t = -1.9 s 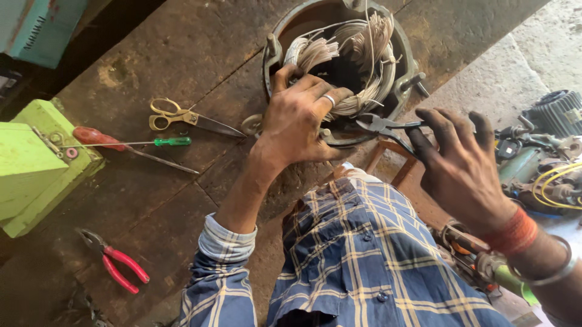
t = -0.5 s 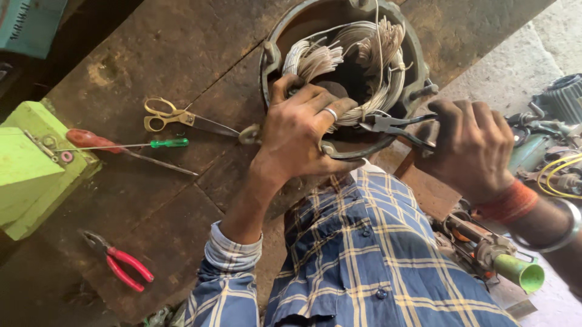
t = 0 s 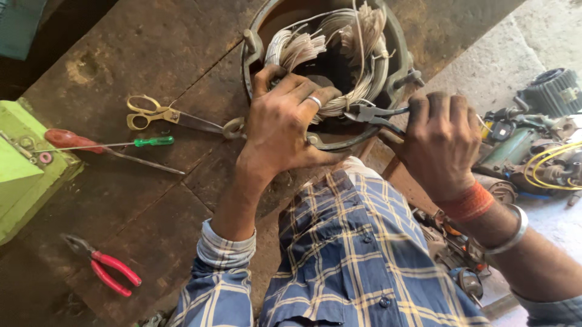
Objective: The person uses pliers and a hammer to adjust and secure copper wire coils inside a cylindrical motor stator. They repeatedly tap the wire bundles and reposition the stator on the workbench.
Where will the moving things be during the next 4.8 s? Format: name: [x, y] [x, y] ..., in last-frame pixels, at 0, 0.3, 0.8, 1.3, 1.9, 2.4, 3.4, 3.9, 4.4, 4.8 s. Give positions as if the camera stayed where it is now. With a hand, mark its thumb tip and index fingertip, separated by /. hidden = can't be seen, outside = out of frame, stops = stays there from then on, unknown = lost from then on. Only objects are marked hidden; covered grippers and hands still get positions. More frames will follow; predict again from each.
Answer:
black-handled diagonal cutting pliers: [379, 116] [385, 112] [443, 118] [422, 52] [411, 38] [417, 45] stops
long cutters with red and steel handles: hidden hidden hidden [402, 69] [402, 69] [402, 69] [402, 69] [411, 78] [432, 4] [502, 17]
cylindrical motor stator with wire coils: [327, 68] [322, 70] [318, 72] [318, 72] [318, 72] [324, 69] [317, 69] [333, 77] [328, 87] [310, 90]
left hand: [351, 165]/[334, 94] [352, 161]/[332, 92] [357, 154]/[338, 76] [314, 96]/[314, 82] [317, 127]/[260, 11] [331, 103]/[290, 27] [345, 49]/[319, 34] [247, 60]/[247, 53] [237, 48]/[251, 53] [181, 56]/[156, 35]
right hand: [379, 129]/[421, 105] [405, 113]/[411, 103] [416, 136]/[422, 126] [415, 73]/[430, 50] [408, 68]/[417, 42] [456, 28]/[463, 24] [394, 86]/[404, 73] [410, 100]/[416, 91] outside outside/[550, 80]

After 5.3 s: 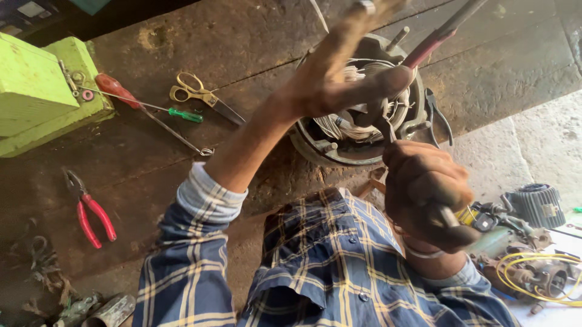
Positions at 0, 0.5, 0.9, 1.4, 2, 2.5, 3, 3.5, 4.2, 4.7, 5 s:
long cutters with red and steel handles: [405, 104] [410, 113] [403, 147] [402, 127] [393, 128] [396, 131] [393, 133] [419, 136] [361, 163] [375, 184] [449, 166]
left hand: [393, 83]/outside [380, 198]/[432, 48] [431, 131]/[416, 45] [436, 136]/[411, 45] [445, 132]/[406, 45] [444, 131]/[402, 40] [440, 137]/[397, 54] [447, 122]/[436, 89] [335, 102]/[367, 66] [353, 92]/[360, 62] [349, 107]/[360, 91]
right hand: [486, 242]/[418, 197] [420, 214]/[391, 188] [456, 168]/[417, 143] [456, 171]/[429, 128] [505, 115]/[478, 57] [488, 138]/[489, 54] [453, 104]/[477, 49] [508, 114]/[480, 114] [369, 208]/[342, 191] [335, 211]/[343, 207] [417, 179]/[417, 188]

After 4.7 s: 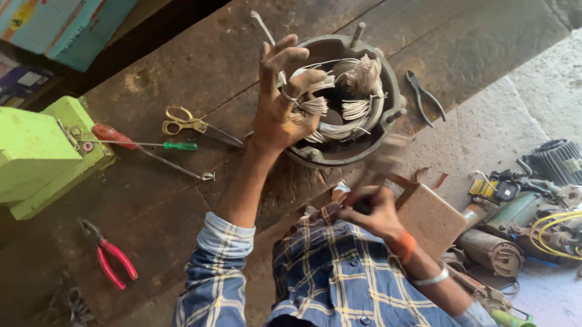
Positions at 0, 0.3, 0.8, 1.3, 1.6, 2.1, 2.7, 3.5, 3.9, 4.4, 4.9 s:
long cutters with red and steel handles: [373, 177] [442, 140] [405, 147] [393, 175] hidden hidden hidden hidden [390, 136] [410, 94] [450, 91]
cylindrical motor stator with wire coils: [338, 102] [328, 100] [335, 109] [331, 104] [317, 105] [322, 109] [320, 105] [328, 100] [324, 104] [316, 100] [316, 100]
left hand: [324, 98]/[321, 71] [325, 112]/[331, 95] [312, 109]/[295, 104] [308, 94]/[296, 90] [303, 96]/[271, 75] [309, 98]/[270, 65] [318, 144]/[298, 56] [321, 126]/[304, 64] [347, 118]/[301, 56] [344, 119]/[305, 65] [270, 80]/[277, 73]
right hand: [341, 212]/[348, 207] [415, 160]/[417, 167] [385, 143]/[397, 127] [319, 118]/[359, 27] [322, 116]/[318, 35] [342, 103]/[366, 20] [337, 141]/[351, 29] [354, 122]/[385, 65] [379, 152]/[385, 138] [412, 87]/[413, 99] outside/[535, 194]

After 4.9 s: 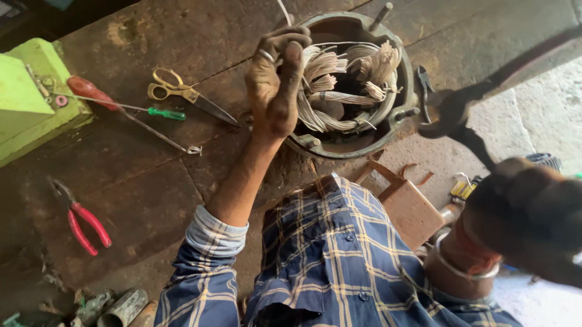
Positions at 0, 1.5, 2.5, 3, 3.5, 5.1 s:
long cutters with red and steel handles: [486, 104] [396, 151] [380, 117] [389, 126] [405, 108] [389, 76]
left hand: [298, 53]/[307, 46] [428, 152]/[392, 55] [429, 120]/[381, 33] [431, 88]/[397, 26] [425, 80]/[405, 37] [435, 83]/[404, 21]
right hand: outside/[551, 232] [398, 214]/[493, 45] [418, 156]/[479, 14] [420, 103]/[475, 44] unknown

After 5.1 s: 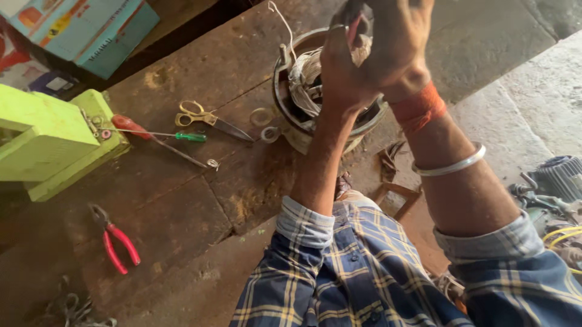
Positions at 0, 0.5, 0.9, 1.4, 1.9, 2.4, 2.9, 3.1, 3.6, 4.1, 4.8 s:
long cutters with red and steel handles: [356, 35] [419, 85] [392, 94] [393, 55] [396, 126] [349, 133] [361, 161] [438, 139] [388, 130] [412, 100] [412, 100]
cylindrical motor stator with wire coils: [331, 89] [331, 89] [331, 89] [331, 89] [331, 89] [350, 80] [352, 66] [349, 64] [354, 71] [351, 76] [349, 66]
left hand: [399, 48]/[363, 7] [423, 73]/[419, 26] [433, 110]/[403, 31] [419, 54]/[401, 15] [377, 147]/[389, 75] [330, 94]/[350, 38] [331, 67]/[337, 32] [337, 68]/[350, 45] [330, 74]/[325, 40] [339, 67]/[302, 6] [328, 63]/[314, 21]

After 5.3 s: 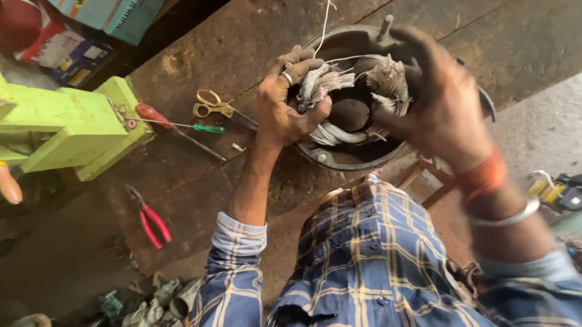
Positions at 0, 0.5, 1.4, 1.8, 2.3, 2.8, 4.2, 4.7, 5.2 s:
long cutters with red and steel handles: [438, 145] [438, 145] [438, 145] [433, 142] [435, 97] [513, 129] [302, 169] [339, 168] [338, 161]
cylindrical motor stator with wire coils: [355, 98] [354, 104] [360, 112] [357, 110] [345, 113] [324, 115] stops
left hand: [326, 101]/[317, 64] [349, 151]/[313, 44] [347, 122]/[320, 75] [339, 134]/[330, 46] [346, 132]/[336, 55] [354, 88]/[393, 88] [375, 171]/[348, 80] [423, 146]/[349, 67] [427, 149]/[364, 75]
right hand: [364, 110]/[392, 26] [362, 143]/[400, 57] [440, 151]/[460, 136] [427, 162]/[434, 152] [493, 96]/[459, 114] outside [377, 249]/[378, 200] [390, 192]/[391, 67] [375, 191]/[376, 67]

